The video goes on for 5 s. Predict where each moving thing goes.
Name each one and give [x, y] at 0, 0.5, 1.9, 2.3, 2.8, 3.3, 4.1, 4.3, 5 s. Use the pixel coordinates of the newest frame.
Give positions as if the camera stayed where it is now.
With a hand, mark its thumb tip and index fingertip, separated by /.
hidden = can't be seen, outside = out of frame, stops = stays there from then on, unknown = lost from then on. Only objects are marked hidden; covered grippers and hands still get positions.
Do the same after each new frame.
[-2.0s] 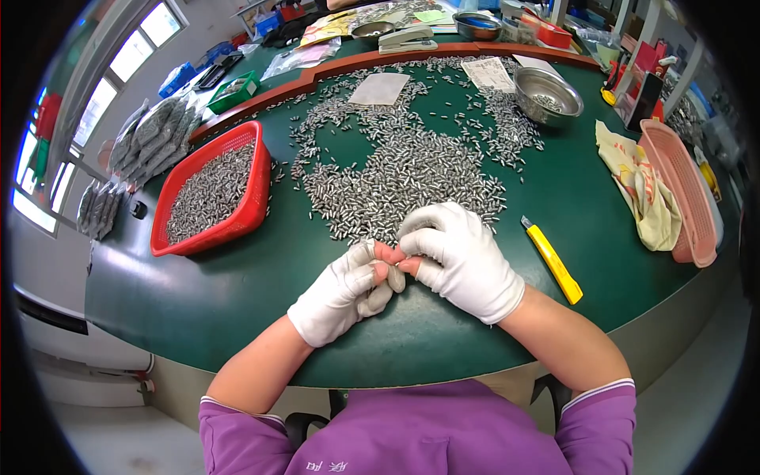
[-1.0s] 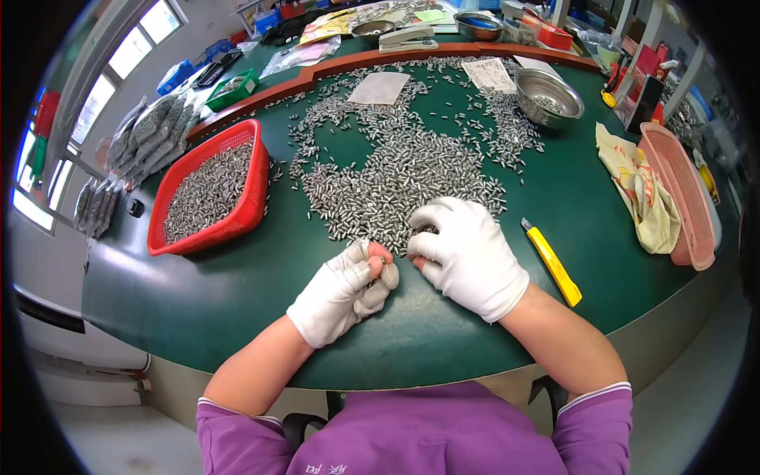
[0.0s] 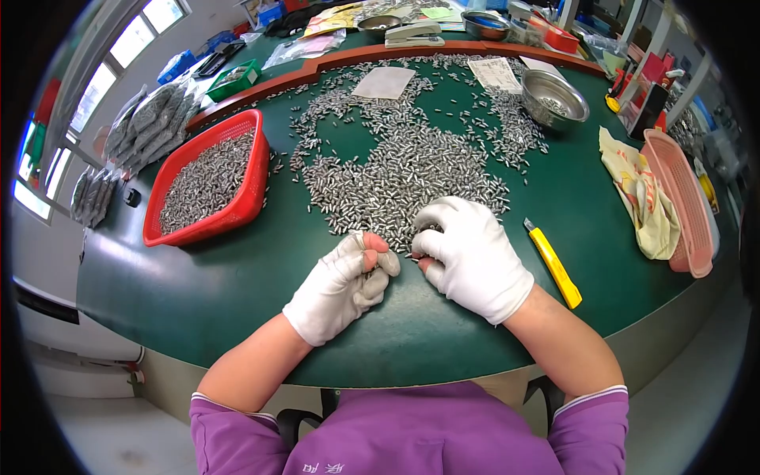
left hand: [371, 251]/[382, 246] [387, 261]/[400, 255] [385, 262]/[391, 256] [384, 260]/[388, 259] [373, 252]/[386, 247] [385, 261]/[395, 253] [376, 254]/[387, 255] [373, 254]/[385, 246] [388, 264]/[392, 258]
right hand: [427, 261]/[426, 252] [407, 269]/[409, 252] [405, 266]/[410, 251] [407, 266]/[407, 252] [422, 255]/[420, 245] [404, 266]/[406, 249] [428, 245]/[425, 236] [427, 254]/[426, 245] [408, 263]/[405, 247]

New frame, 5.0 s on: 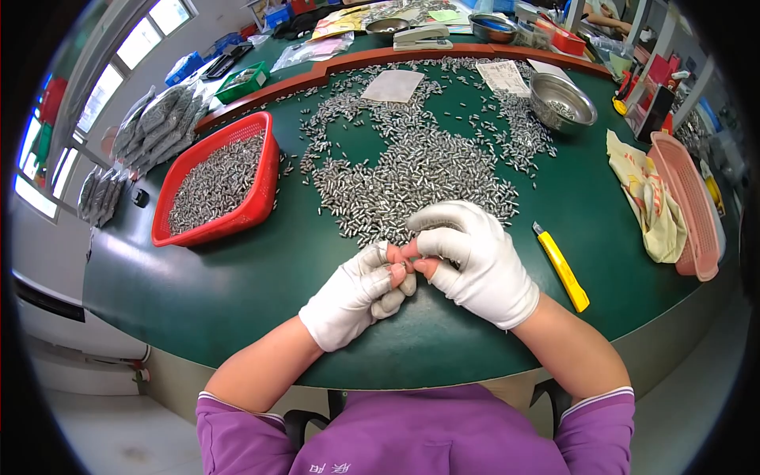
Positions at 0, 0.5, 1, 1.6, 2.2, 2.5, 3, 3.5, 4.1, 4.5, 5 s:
yellow utility knife: [563, 268] [563, 268] [563, 268] [563, 268] [563, 268] [563, 268] [552, 304] [540, 337] [466, 357] stops
left hand: [398, 266]/[402, 261] [379, 247]/[392, 255] [395, 266]/[402, 257] [395, 261]/[404, 261] [394, 263]/[400, 261] [393, 260]/[400, 259] [406, 271]/[406, 277] [415, 343]/[423, 332] [422, 341]/[419, 336] [420, 349]/[421, 341] [419, 348]/[422, 341]
right hand: [418, 266]/[415, 251] [427, 262]/[418, 252] [415, 269]/[415, 254] [421, 265]/[416, 250] [423, 266]/[415, 253] [425, 263]/[419, 250] [534, 232]/[542, 202] [545, 354]/[544, 331] [479, 391]/[475, 351] stops

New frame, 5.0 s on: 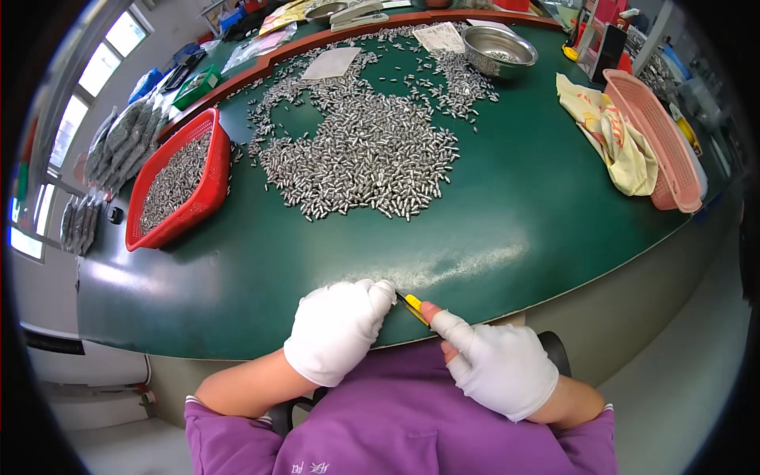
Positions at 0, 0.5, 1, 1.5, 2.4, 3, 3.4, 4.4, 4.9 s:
yellow utility knife: [419, 309] [421, 311] [421, 312] [419, 312] [524, 203] stops
left hand: [378, 308]/[379, 300] [377, 311]/[379, 302] [379, 308]/[382, 301] [377, 310]/[380, 303] [339, 217]/[346, 225] [321, 222]/[334, 227] stops
right hand: [452, 350]/[428, 306] [447, 351]/[431, 305] [447, 355]/[431, 309] [449, 355]/[428, 309] [427, 224]/[418, 213] [418, 227]/[404, 214] [418, 226]/[417, 218] [433, 260]/[438, 249] [354, 189]/[352, 175]

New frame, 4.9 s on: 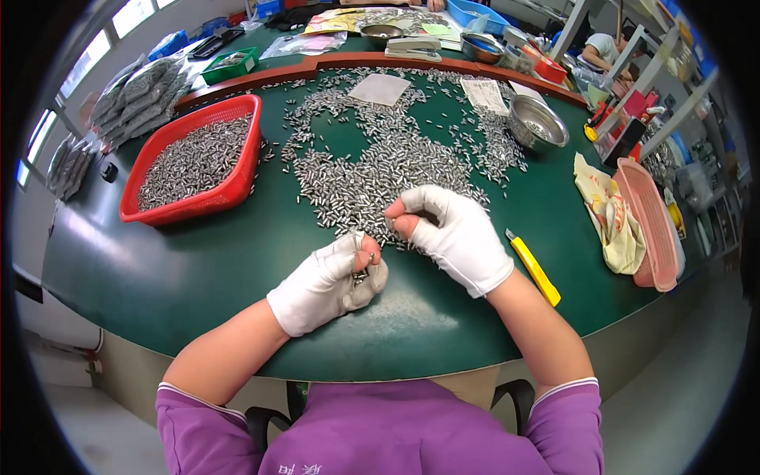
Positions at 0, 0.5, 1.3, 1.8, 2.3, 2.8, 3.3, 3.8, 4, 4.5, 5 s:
left hand: [365, 255]/[373, 256] [382, 265]/[388, 260] [374, 252]/[382, 262] [372, 251]/[380, 257] [366, 246]/[372, 251] [378, 259]/[382, 258] [369, 248]/[381, 257] [369, 251]/[378, 253] [374, 250]/[380, 255] [253, 142]/[263, 142] [265, 164]/[269, 143]
right hand: [396, 229]/[395, 214] [388, 264]/[395, 252] [393, 268]/[388, 251] [397, 264]/[391, 250] [408, 253]/[410, 244] [393, 262]/[396, 245] [392, 263]/[391, 248] [401, 251]/[398, 235] [392, 261]/[392, 244] [398, 248]/[403, 237] [402, 240]/[406, 229]

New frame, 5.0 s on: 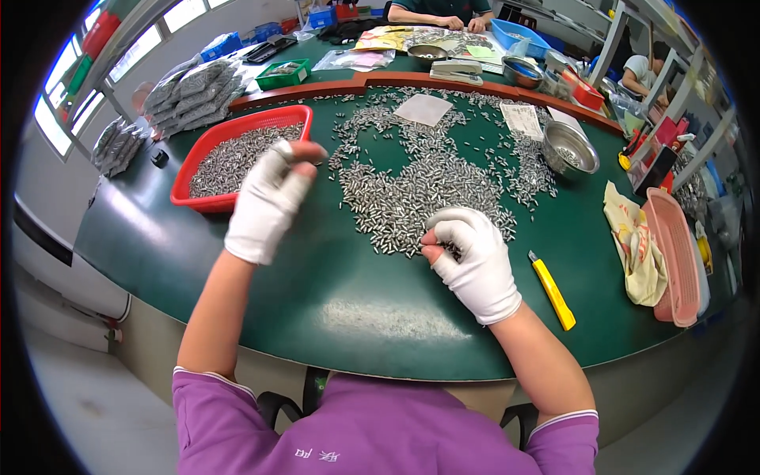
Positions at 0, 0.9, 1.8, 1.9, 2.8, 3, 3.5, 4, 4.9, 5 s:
yellow utility knife: [552, 291] hidden [426, 363] [421, 361] [418, 358] [510, 315] [563, 272] stops
left hand: [309, 171]/[313, 153] [397, 321]/[394, 315] [384, 344]/[380, 338] [385, 345]/[380, 339] [378, 343]/[373, 337] [377, 335]/[373, 329] [389, 246]/[395, 240] [387, 253]/[400, 258] [393, 259]/[403, 265] [397, 260]/[402, 265]
right hand: [427, 251]/[431, 241] [527, 257]/[538, 227] [441, 406]/[436, 359] [438, 402]/[428, 358] [435, 403]/[424, 355] [511, 367]/[512, 315] [488, 288]/[487, 272] [428, 262]/[431, 256] [414, 277]/[413, 259] [414, 275]/[414, 260]

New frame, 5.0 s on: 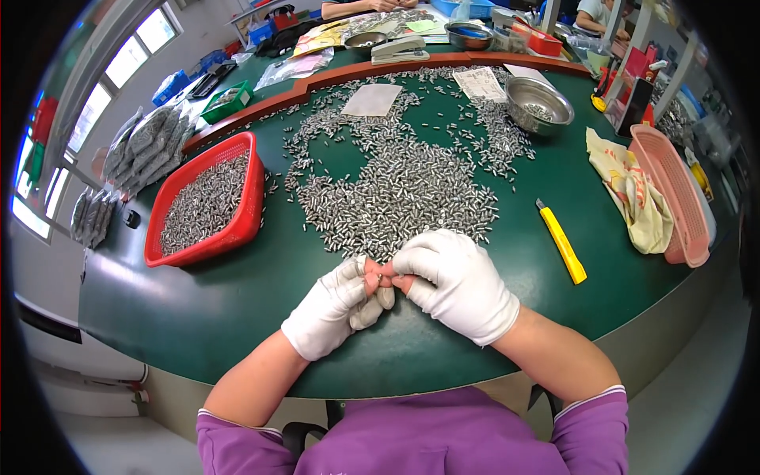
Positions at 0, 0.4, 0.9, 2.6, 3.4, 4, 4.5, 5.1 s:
yellow utility knife: [563, 242] [563, 242] [563, 242] [437, 372] [438, 368] [505, 309] [551, 258] [551, 258]
small metal cylinder: hidden [387, 285] [364, 271] [408, 352] [409, 353] hidden hidden hidden
left hand: [374, 274]/[384, 276] [382, 286]/[384, 280] [360, 263]/[363, 275] [400, 359]/[395, 357] [402, 362]/[396, 358] [353, 261]/[361, 268] [361, 267]/[364, 262] [358, 265]/[368, 263]
right hand: [398, 285]/[394, 269] [398, 287]/[395, 274] [433, 241]/[433, 224] [460, 407]/[447, 364] [471, 402]/[447, 364] [499, 278]/[491, 255] [407, 268]/[407, 258] [413, 270]/[412, 262]

